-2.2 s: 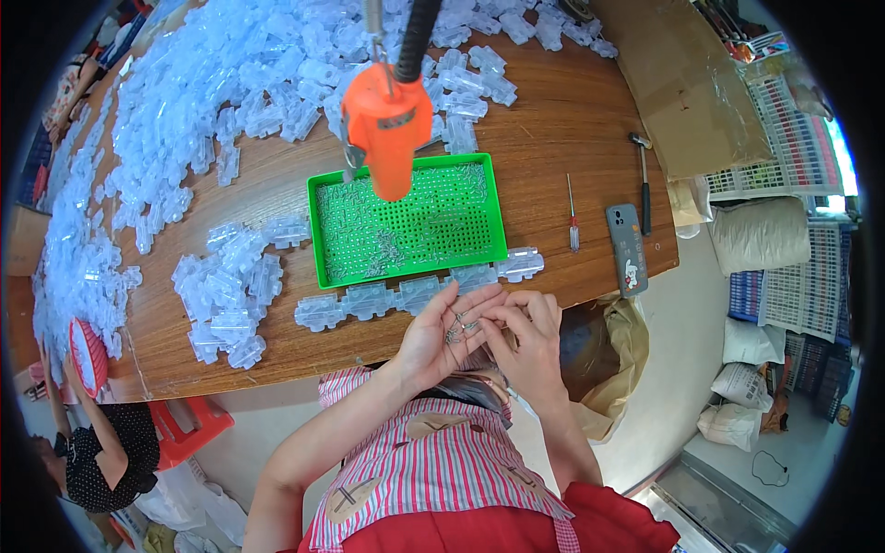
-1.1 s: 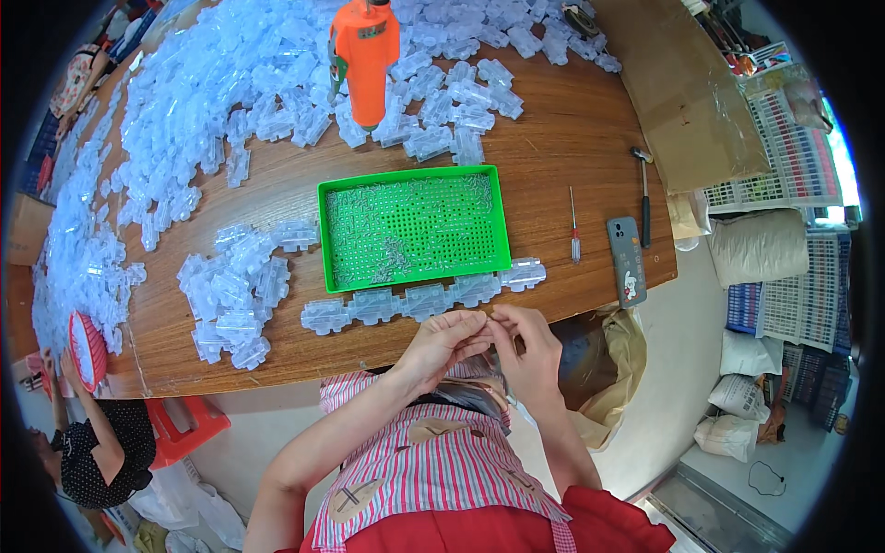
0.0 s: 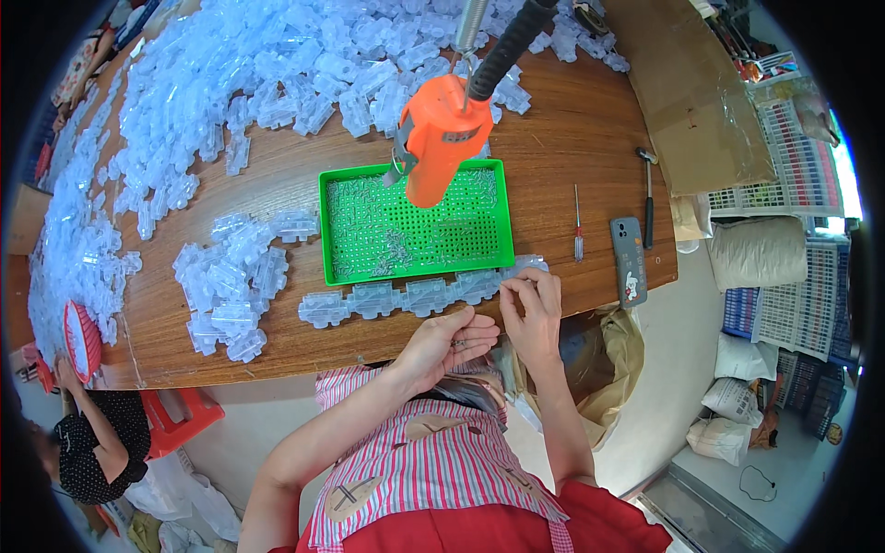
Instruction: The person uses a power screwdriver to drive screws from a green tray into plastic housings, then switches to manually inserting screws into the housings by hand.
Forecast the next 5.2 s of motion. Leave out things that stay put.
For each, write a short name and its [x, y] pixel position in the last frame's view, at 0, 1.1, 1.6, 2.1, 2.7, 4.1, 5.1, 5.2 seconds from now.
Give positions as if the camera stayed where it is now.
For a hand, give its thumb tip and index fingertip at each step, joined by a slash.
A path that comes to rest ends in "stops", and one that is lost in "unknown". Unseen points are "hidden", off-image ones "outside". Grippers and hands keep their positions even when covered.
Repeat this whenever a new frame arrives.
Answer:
handful of small silver screws: [456, 346] [457, 333] [455, 333] hidden hidden [453, 339] [439, 353] [440, 354]
left hand: [467, 305]/[488, 322] [444, 282]/[492, 293] [447, 284]/[490, 292] [475, 313]/[489, 318] [467, 303]/[484, 310] [442, 291]/[488, 298] [434, 318]/[466, 318] [435, 318]/[466, 319]
right hand: [505, 290]/[508, 283] [483, 334]/[490, 327] [481, 334]/[488, 325] [493, 320]/[498, 314] [491, 304]/[497, 296] [473, 342]/[479, 333] [471, 295]/[474, 289] [472, 295]/[474, 288]

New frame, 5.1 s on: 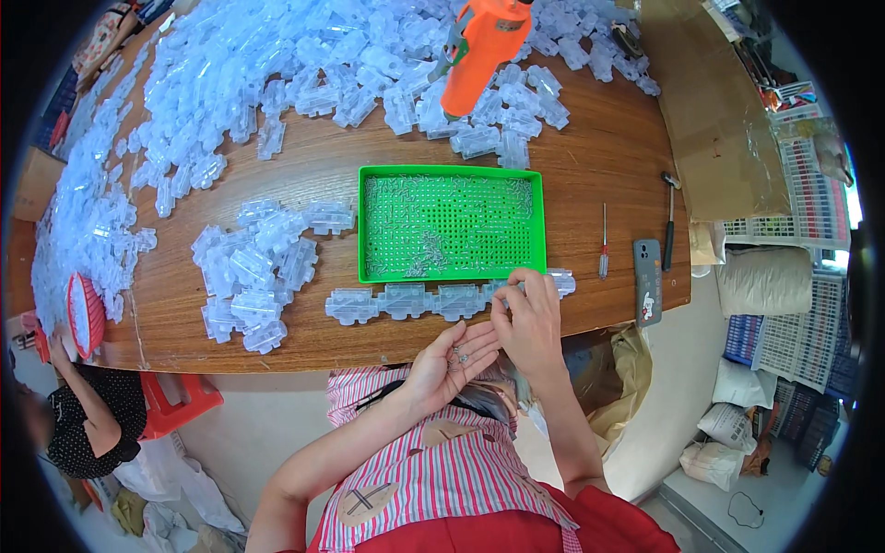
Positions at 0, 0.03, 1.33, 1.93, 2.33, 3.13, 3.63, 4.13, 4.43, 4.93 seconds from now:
left hand: [458, 323]/[489, 325] [459, 323]/[489, 326] [453, 299]/[495, 299] [475, 331]/[488, 337] [463, 317]/[480, 332] [443, 299]/[486, 324] [432, 294]/[491, 314] [466, 330]/[478, 337] [468, 331]/[480, 336] [462, 326]/[475, 341]
right hand: [498, 303]/[502, 297] [499, 303]/[502, 297] [484, 344]/[488, 336] [494, 341]/[497, 332] [495, 309]/[498, 302] [503, 316]/[503, 304] [470, 358]/[469, 346] [485, 351]/[487, 339] [485, 352]/[482, 336] [482, 334]/[487, 325]

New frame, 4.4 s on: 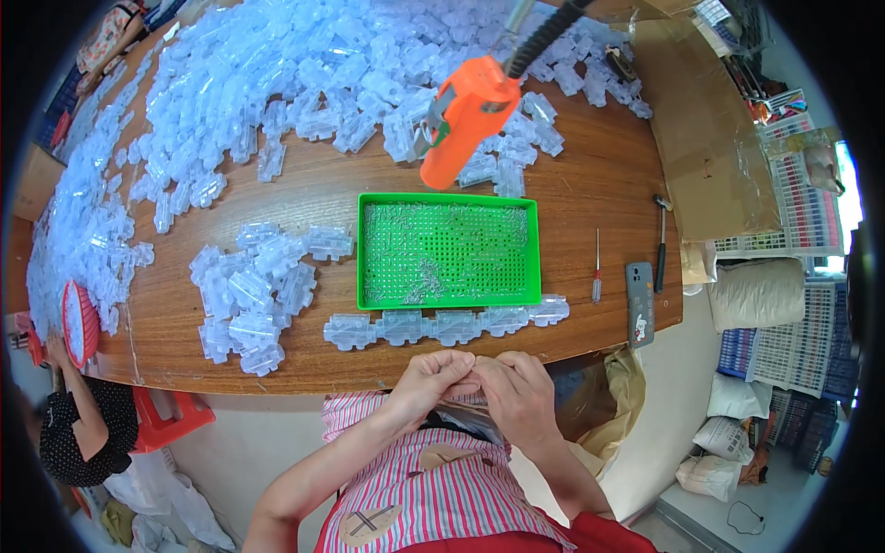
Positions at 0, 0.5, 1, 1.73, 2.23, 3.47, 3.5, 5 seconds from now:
left hand: [464, 356]/[476, 361] [459, 352]/[472, 366] [439, 337]/[466, 370] [424, 328]/[474, 356] [427, 329]/[477, 345] [421, 340]/[453, 354] [421, 339]/[453, 352] [433, 348]/[448, 353]
right hand: [482, 378]/[479, 362] [478, 360]/[484, 351] [465, 346]/[471, 339] [474, 364]/[478, 353] [452, 372]/[461, 365] [451, 334]/[454, 327] [453, 333]/[455, 327] [445, 362]/[448, 347]

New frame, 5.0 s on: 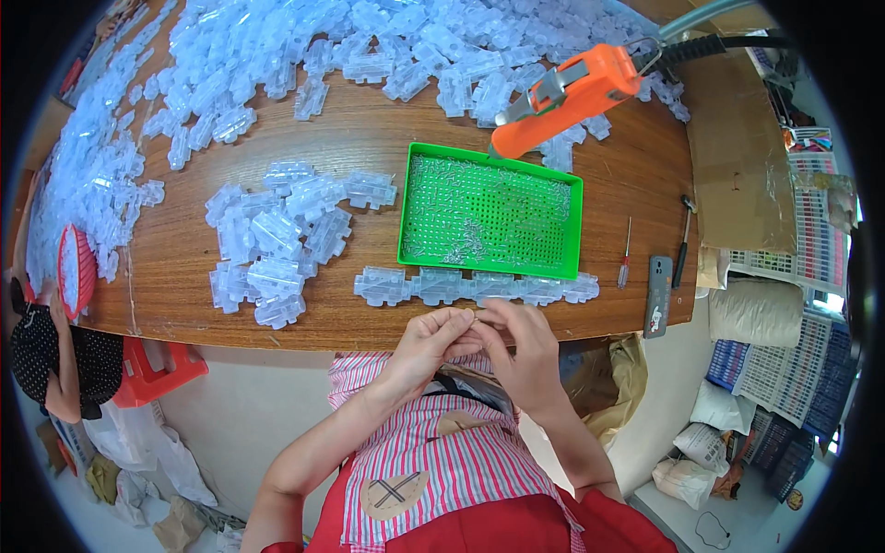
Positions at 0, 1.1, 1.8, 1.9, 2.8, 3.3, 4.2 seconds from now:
left hand: [465, 313]/[478, 319] [441, 295]/[470, 320] [440, 295]/[470, 319] [439, 295]/[472, 322] [442, 289]/[491, 302] [452, 313]/[468, 324] [430, 295]/[459, 316]
right hand: [479, 328]/[486, 313] [469, 295]/[475, 289] [475, 299]/[475, 290] [487, 301]/[488, 290] [474, 336]/[478, 326] [468, 324]/[472, 318] [455, 305]/[458, 296]

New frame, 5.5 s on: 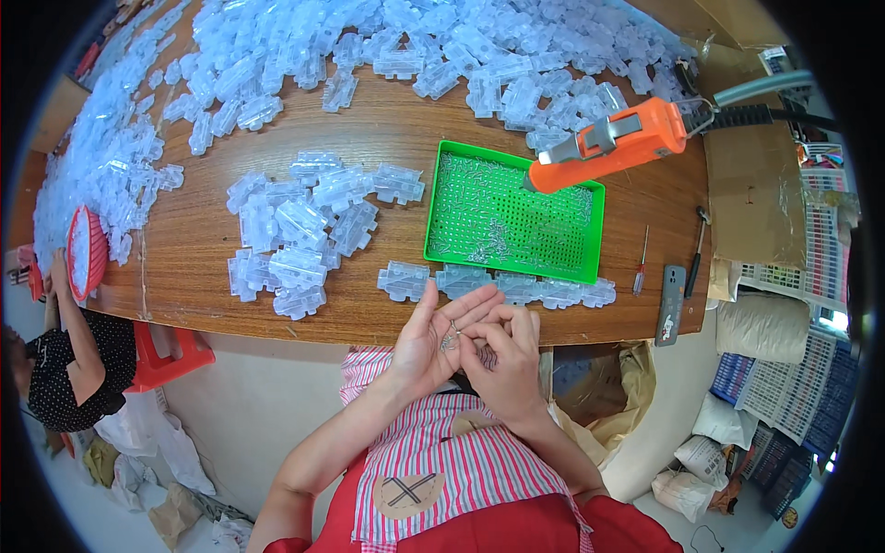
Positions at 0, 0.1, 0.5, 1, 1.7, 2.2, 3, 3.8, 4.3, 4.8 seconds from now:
handful of small silver screws: [448, 339] [451, 339] hidden hidden hidden [420, 334] hidden hidden hidden [410, 334]
left hand: [423, 278]/[489, 288] [429, 279]/[493, 289] [470, 314]/[484, 322] [449, 305]/[464, 318] [420, 285]/[452, 306] [385, 273]/[460, 279] [428, 298]/[452, 307] [404, 282]/[438, 314] [406, 282]/[437, 309] [371, 272]/[451, 282]
right hand: [464, 343]/[472, 333] [469, 342]/[475, 334] [487, 331]/[494, 325] [464, 320]/[469, 310] [456, 291]/[461, 281] [456, 329]/[457, 317] [454, 327]/[460, 318] [446, 285]/[448, 275] [446, 287]/[445, 276] [430, 330]/[426, 318]

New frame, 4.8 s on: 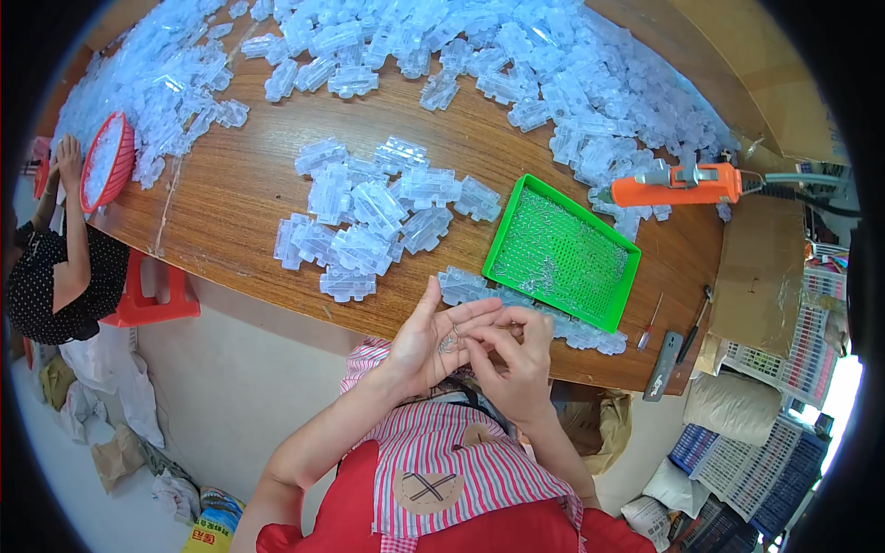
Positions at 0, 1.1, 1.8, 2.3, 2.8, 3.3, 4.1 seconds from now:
handful of small silver screws: [448, 343] hidden hidden [426, 340] [435, 343] [427, 344] [389, 342]
left hand: [428, 275]/[496, 303] [467, 320]/[479, 327] [439, 291]/[465, 319] [420, 279]/[471, 315] [416, 279]/[483, 305] [419, 283]/[472, 306] [385, 291]/[429, 301]
right hand: [474, 343]/[476, 331] [481, 338]/[490, 331] [469, 309]/[474, 302] [479, 315]/[483, 304] [448, 338]/[451, 327] [463, 317]/[471, 311] [461, 298]/[465, 282]

